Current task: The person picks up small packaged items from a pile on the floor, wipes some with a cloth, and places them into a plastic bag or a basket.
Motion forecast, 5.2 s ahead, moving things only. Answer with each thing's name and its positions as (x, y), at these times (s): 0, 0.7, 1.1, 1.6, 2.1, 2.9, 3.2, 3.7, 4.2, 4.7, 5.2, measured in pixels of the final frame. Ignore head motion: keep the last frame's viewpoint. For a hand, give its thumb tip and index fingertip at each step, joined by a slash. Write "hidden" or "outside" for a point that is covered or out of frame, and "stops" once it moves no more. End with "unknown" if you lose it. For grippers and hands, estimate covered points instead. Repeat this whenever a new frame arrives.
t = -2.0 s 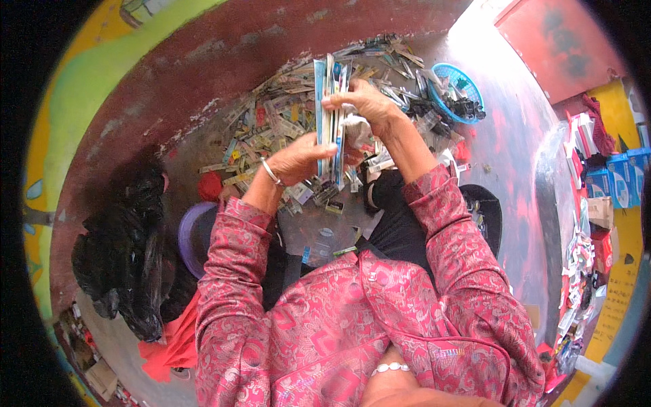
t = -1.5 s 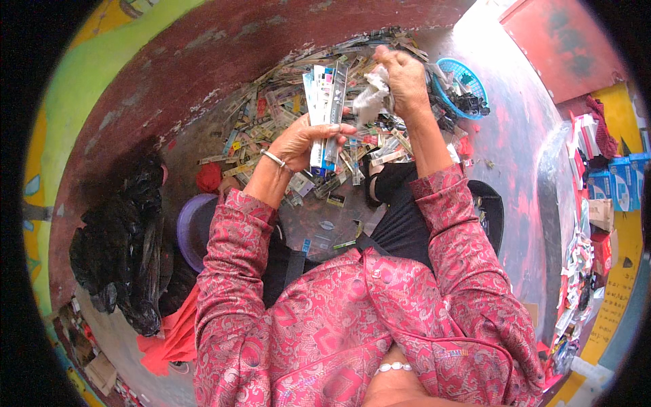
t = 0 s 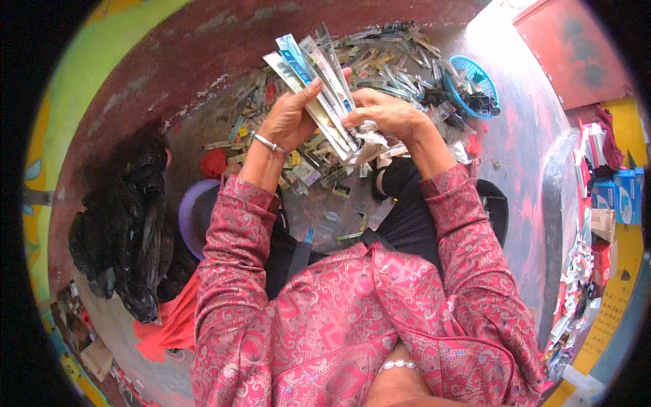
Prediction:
bundle of long flat packets: (317, 97) (327, 69) (325, 62) (313, 99) (310, 112) (307, 104) (306, 104) (314, 111) (300, 106) (325, 127) (307, 116)
small white cloth: (370, 144) (352, 137) (353, 136) (366, 151) (371, 89) (356, 139) (362, 146) (380, 104) (375, 108) (391, 55) (358, 143)
left hand: (318, 77)/(337, 65) (320, 91)/(331, 96) (316, 93)/(334, 89) (309, 75)/(320, 73) (302, 79)/(310, 75) (293, 66)/(314, 63) (303, 79)/(323, 61) (314, 87)/(327, 76) (297, 83)/(307, 67) (333, 111)/(344, 97) (304, 95)/(321, 69)
right hand: (343, 120)/(335, 119) (334, 114)/(332, 113) (336, 108)/(330, 110) (331, 138)/(337, 140) (370, 54)/(368, 62) (331, 124)/(332, 130) (328, 123)/(327, 133) (372, 61)/(370, 78) (376, 77)/(378, 73) (402, 33)/(402, 34) (326, 121)/(324, 131)

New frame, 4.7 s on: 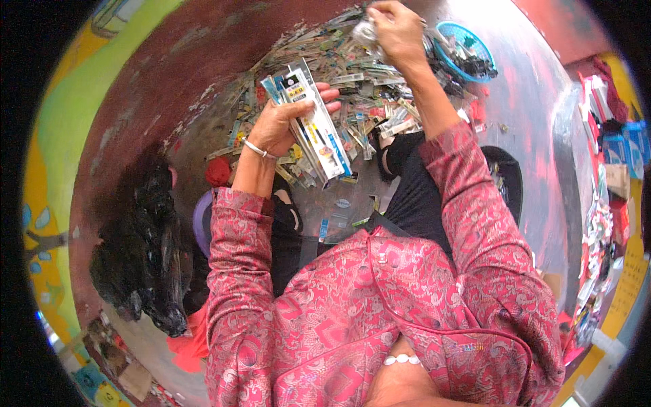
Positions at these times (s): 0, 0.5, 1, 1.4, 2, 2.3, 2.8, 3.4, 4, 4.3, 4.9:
bundle of long flat packets: (310, 120) (291, 113) (295, 106) (296, 107) (318, 126) (277, 102) (295, 100) (295, 110) (297, 104) (299, 108) (304, 115)
small white cloth: (365, 34) (347, 130) (352, 123) (348, 127) (307, 94) (365, 83) (342, 122) (352, 104) (340, 135) (342, 132) (336, 136)
left hand: (314, 103)/(325, 86) (282, 94)/(296, 63) (281, 89)/(291, 79) (286, 83)/(298, 75) (304, 85)/(312, 80) (257, 78)/(264, 73) (279, 74)/(288, 70) (279, 76)/(287, 69) (287, 74)/(301, 73) (289, 78)/(296, 74) (298, 80)/(305, 76)
right hand: (371, 9)/(371, 10) (310, 115)/(311, 125) (316, 107)/(317, 115) (311, 102)/(320, 120) (302, 68)/(311, 66) (350, 60)/(357, 59) (322, 106)/(322, 103) (338, 81)/(343, 80) (316, 110)/(326, 111) (313, 106)/(315, 118) (308, 112)/(318, 123)

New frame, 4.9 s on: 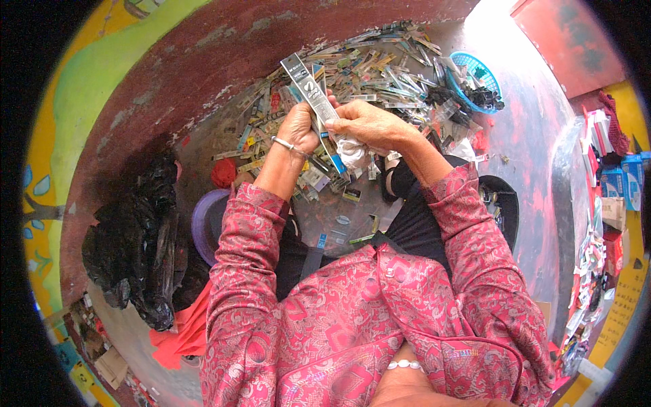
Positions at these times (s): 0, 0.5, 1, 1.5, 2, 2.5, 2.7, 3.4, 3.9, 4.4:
bundle of long flat packets: (321, 127) (319, 118) (324, 121) (330, 121) (323, 120) (326, 117) (324, 119) (311, 115) (310, 111) (302, 117)
small white cloth: (351, 152) (370, 129) (352, 143) (375, 131) (376, 121) (370, 143) (365, 144) (327, 86) (359, 139) (371, 132)
left hand: (319, 93)/(327, 91) (311, 90)/(315, 87) (319, 93)/(326, 87) (316, 84)/(324, 84) (315, 90)/(325, 88) (316, 92)/(318, 87) (319, 89)/(323, 87) (303, 85)/(306, 83) (308, 83)/(317, 79) (292, 91)/(316, 72)
right hand: (328, 125)/(335, 137) (347, 100)/(344, 111) (332, 122)/(335, 125) (352, 116)/(353, 118) (357, 92)/(360, 104) (349, 116)/(357, 123) (345, 119)/(354, 124) (331, 105)/(334, 94) (339, 120)/(345, 126) (351, 111)/(347, 119)

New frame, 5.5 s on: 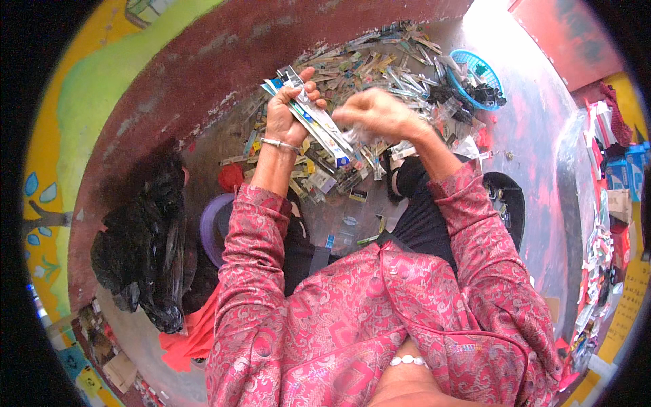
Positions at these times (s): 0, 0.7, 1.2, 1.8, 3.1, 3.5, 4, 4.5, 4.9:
bundle of long flat packets: (311, 117) (322, 117) (332, 134) (308, 120) (317, 105) (316, 111) (320, 111) (300, 105) (341, 131)
small white cloth: (358, 135) (368, 140) (366, 133) (365, 125) (378, 132) (375, 113) (396, 116) (368, 99) (340, 85)
left hand: (299, 89)/(314, 71) (314, 85)/(322, 80) (324, 96)/(329, 95) (299, 87)/(313, 72) (304, 82)/(311, 79) (304, 86)/(310, 83) (317, 84)/(322, 86) (295, 84)/(293, 82) (348, 105)/(349, 96)
right hand: (339, 118)/(351, 125) (348, 123)/(353, 129) (324, 100)/(333, 95) (342, 106)/(343, 113) (344, 103)/(343, 114) (359, 89)/(367, 94) (347, 109)/(356, 108) (349, 117)/(361, 113) (345, 58)/(348, 51)

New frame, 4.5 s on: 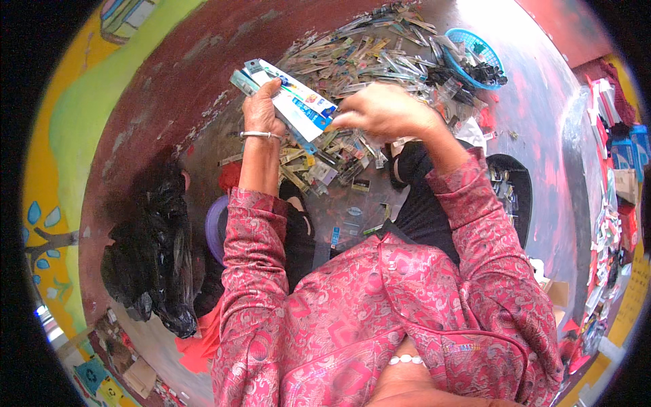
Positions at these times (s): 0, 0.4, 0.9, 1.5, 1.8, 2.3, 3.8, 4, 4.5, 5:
bundle of long flat packets: (288, 102) (333, 125) (294, 93) (314, 100) (326, 113) (305, 110) (309, 94) (311, 97) (328, 143) (319, 107)
small white cloth: (358, 89) (327, 77) (334, 74) (344, 69) (349, 67) (355, 82) (355, 125) (360, 134) (314, 84) (308, 89)
left hand: (282, 80)/(280, 78) (338, 98)/(339, 88) (296, 81)/(302, 76) (318, 81)/(322, 72) (334, 95)/(337, 87) (303, 88)/(308, 83) (301, 82)/(319, 68) (304, 80)/(322, 65) (348, 113)/(352, 103) (311, 78)/(327, 78)
right hand: (340, 111)/(353, 104) (329, 49)/(331, 40) (311, 124)/(325, 98) (334, 103)/(343, 109) (342, 50)/(347, 54) (351, 49)/(348, 54) (331, 92)/(333, 99) (329, 96)/(333, 114) (321, 75)/(318, 68) (311, 74)/(315, 70)

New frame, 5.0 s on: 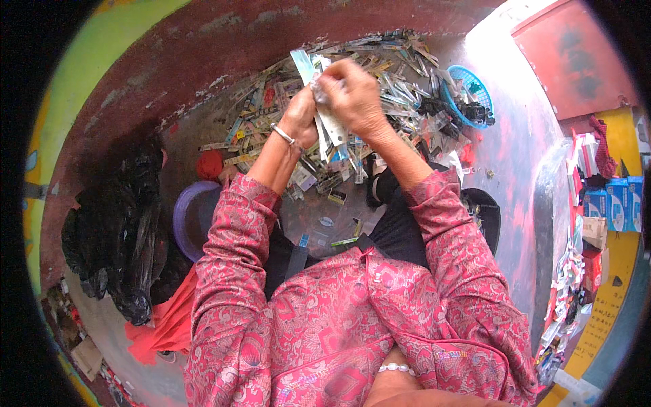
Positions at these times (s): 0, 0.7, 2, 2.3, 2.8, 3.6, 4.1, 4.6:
bundle of long flat packets: (323, 112) (310, 91) (324, 123) (300, 95) (298, 99) (286, 97) (330, 90) (321, 107)
small white cloth: (319, 92) hidden (403, 55) (350, 138) (352, 160) (372, 121) (368, 149) (365, 99)
left hand: (322, 82)/(337, 86) (308, 68)/(326, 73) (344, 116)/(353, 97) (310, 73)/(311, 61) (297, 65)/(315, 59) (264, 56)/(280, 49) (296, 68)/(335, 68) (327, 93)/(337, 89)
right hand: (327, 78)/(331, 75) (319, 118)/(337, 111) (408, 40)/(406, 39) (320, 112)/(333, 126) (316, 145)/(322, 147) (361, 78)/(350, 99) (328, 133)/(326, 130) (359, 70)/(358, 79)

